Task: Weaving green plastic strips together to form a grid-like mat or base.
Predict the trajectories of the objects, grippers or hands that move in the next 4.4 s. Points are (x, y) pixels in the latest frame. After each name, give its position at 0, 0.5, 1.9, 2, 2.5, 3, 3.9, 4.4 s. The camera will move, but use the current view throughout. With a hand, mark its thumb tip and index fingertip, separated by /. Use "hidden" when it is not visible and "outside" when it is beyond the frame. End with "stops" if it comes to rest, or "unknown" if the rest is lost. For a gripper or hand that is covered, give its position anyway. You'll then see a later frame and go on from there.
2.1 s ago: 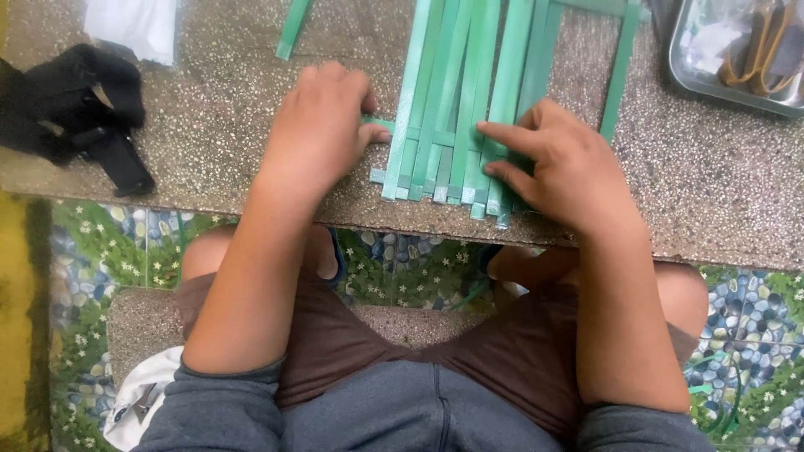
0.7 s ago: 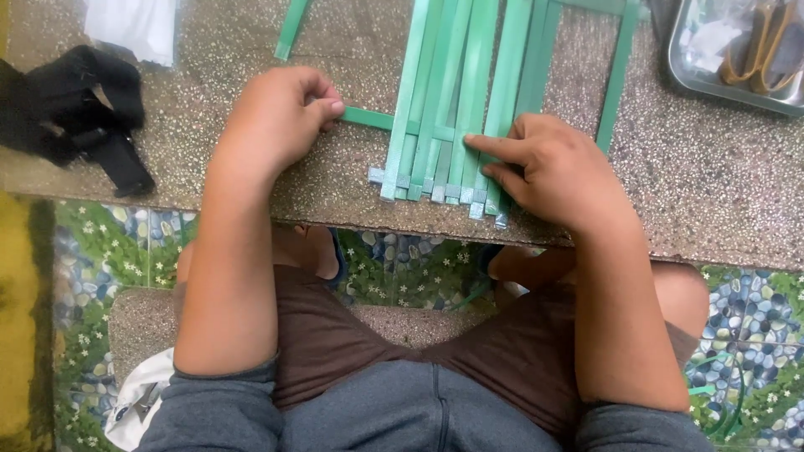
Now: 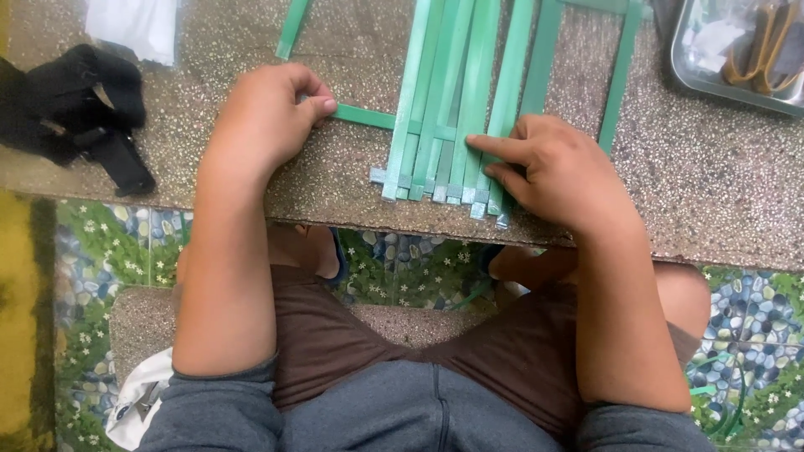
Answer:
single green plastic strip: (435, 131) (434, 131) (383, 118) (374, 115) (338, 90) (331, 84) (315, 88) (313, 89)
left hand: (332, 103)/(332, 110) (338, 101)/(333, 108) (276, 86)/(275, 91) (265, 82)/(267, 85) (240, 40)/(237, 28) (343, 87)/(349, 81) (326, 84)/(331, 85) (324, 83)/(329, 84)
right hand: (489, 172)/(472, 139) (489, 173)/(471, 141) (488, 171)/(471, 140) (490, 173)/(472, 140) (490, 171)/(471, 141) (491, 172)/(473, 140) (465, 184)/(441, 167) (431, 212)/(427, 209)

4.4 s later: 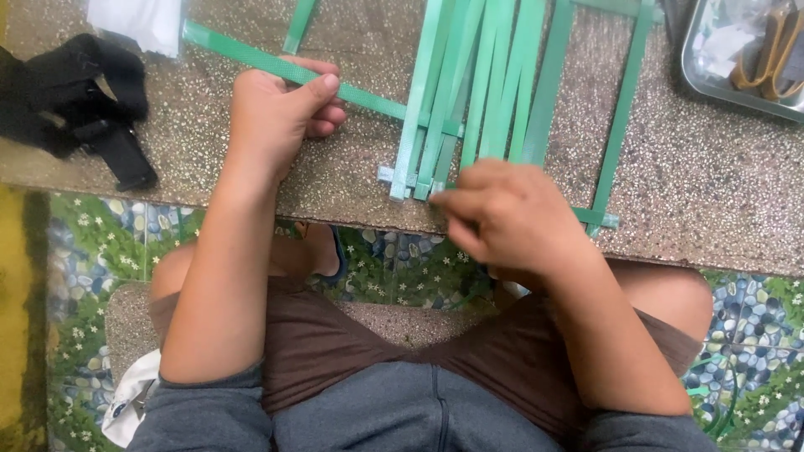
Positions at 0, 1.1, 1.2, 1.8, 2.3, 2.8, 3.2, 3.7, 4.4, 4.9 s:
single green plastic strip: (323, 84) (325, 82) (325, 82) (325, 80) (325, 78) (331, 80) (331, 81) (333, 82) (353, 104) (352, 102)
left hand: (334, 79)/(339, 79) (335, 77)/(338, 77) (335, 77)/(340, 79) (335, 75)/(339, 75) (334, 72)/(332, 67) (335, 73)/(338, 73) (334, 73)/(339, 72) (338, 75)/(346, 77) (361, 99)/(370, 102) (371, 100)/(368, 95)
right hand: (441, 212)/(436, 209) (442, 231)/(425, 188) (432, 233)/(425, 189) (423, 237)/(415, 183) (426, 233)/(411, 183) (424, 231)/(411, 179) (429, 229)/(415, 194) (401, 226)/(387, 193) (434, 221)/(423, 188) (430, 218)/(420, 181)

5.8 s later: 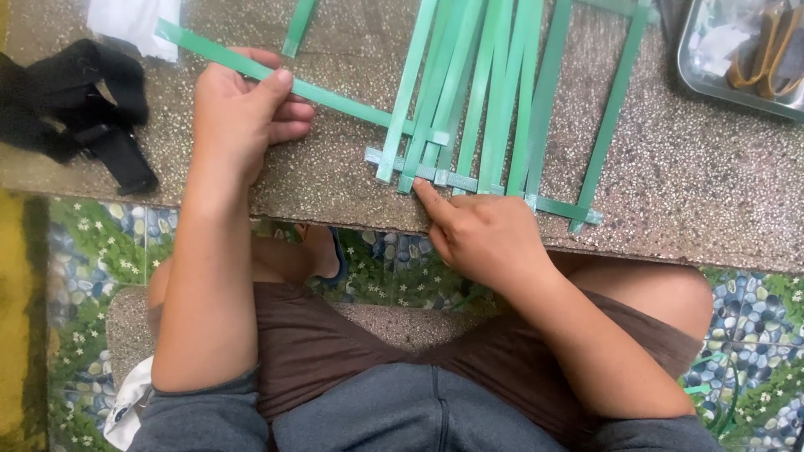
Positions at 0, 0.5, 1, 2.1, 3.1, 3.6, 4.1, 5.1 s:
single green plastic strip: (301, 88) (295, 87) (315, 94) (337, 109) (346, 121) (347, 121) stops
left hand: (286, 72)/(281, 66) (282, 72)/(277, 66) (308, 83)/(300, 74) (384, 136)/(383, 120) (385, 135)/(373, 126) (384, 141)/(370, 127) (384, 138)/(370, 128) (376, 130)/(372, 122)
right hand: (438, 218)/(417, 183) (453, 202)/(442, 202) (450, 184)/(458, 184) (466, 179)/(464, 168) (475, 177)/(468, 168) (468, 175)/(459, 163) (457, 193)/(446, 182) (501, 175)/(488, 160)

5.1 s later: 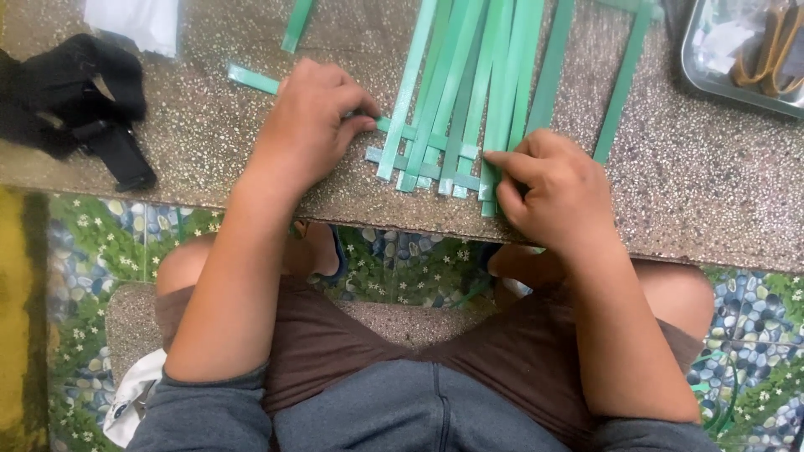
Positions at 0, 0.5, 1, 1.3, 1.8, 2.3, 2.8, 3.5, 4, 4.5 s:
left hand: (376, 126)/(372, 118) (378, 126)/(376, 117) (375, 125)/(375, 115) (379, 128)/(378, 117) (469, 181)/(461, 154) (465, 175)/(465, 159) stops
right hand: (502, 172)/(489, 157) (486, 181)/(488, 154) (485, 185)/(497, 160) (484, 198)/(494, 146) (488, 176)/(495, 162) (488, 184)/(492, 157) (489, 191)/(497, 155) (499, 178)/(498, 163) stops

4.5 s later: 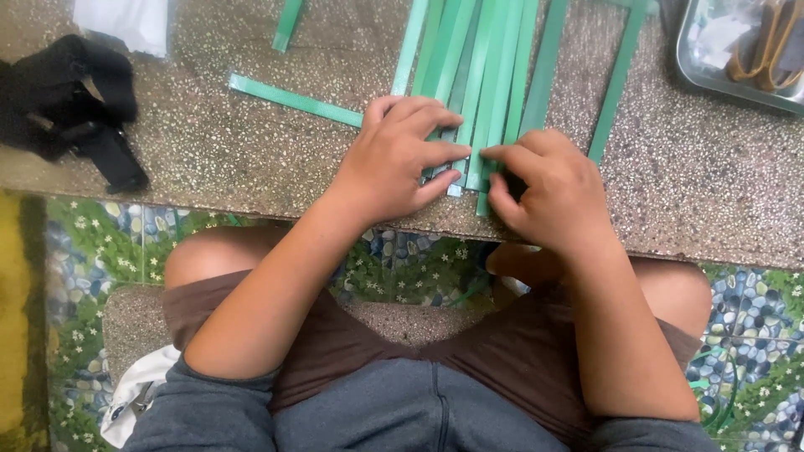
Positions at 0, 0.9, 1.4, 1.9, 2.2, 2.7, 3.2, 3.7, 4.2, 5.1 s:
left hand: (457, 174)/(460, 156) (456, 172)/(465, 151) (456, 172)/(454, 152) (457, 172)/(461, 152) (459, 171)/(459, 147) (457, 171)/(466, 159) (460, 167)/(474, 157) (458, 168)/(473, 143) stops
right hand: (497, 177)/(490, 159) (488, 204)/(495, 150) (485, 205)/(493, 155) (484, 208)/(492, 143) (485, 208)/(490, 144) (485, 208)/(492, 143) (489, 211)/(498, 141) (486, 208)/(488, 155) stops

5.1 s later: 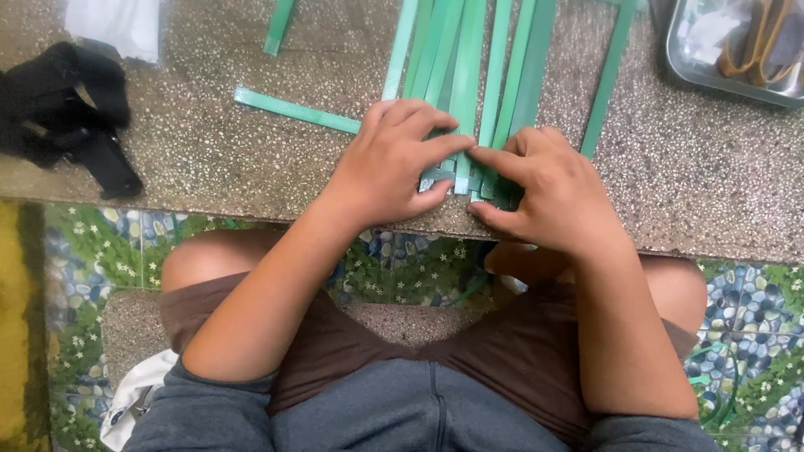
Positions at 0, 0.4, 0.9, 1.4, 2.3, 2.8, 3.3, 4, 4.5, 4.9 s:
single green plastic strip: (356, 127) (357, 128) (359, 127) (362, 128) (367, 138) (371, 137) (370, 135) (371, 134) (375, 138) (376, 140)
left hand: (448, 181)/(463, 145) (449, 181)/(465, 155) (450, 181)/(461, 152) (485, 166)/(473, 149) (488, 161)/(483, 143) (492, 168)/(485, 152) (487, 160)/(477, 153) (485, 165)/(479, 155) (489, 163)/(481, 153) (492, 162)/(482, 155)
right hand: (478, 206)/(475, 154) (479, 205)/(483, 152) (497, 203)/(495, 154) (498, 200)/(502, 165) (500, 200)/(504, 169) (503, 198)/(511, 171) (501, 199)/(504, 175) (504, 199)/(505, 175) (507, 199)/(511, 163) (507, 199)/(511, 144)

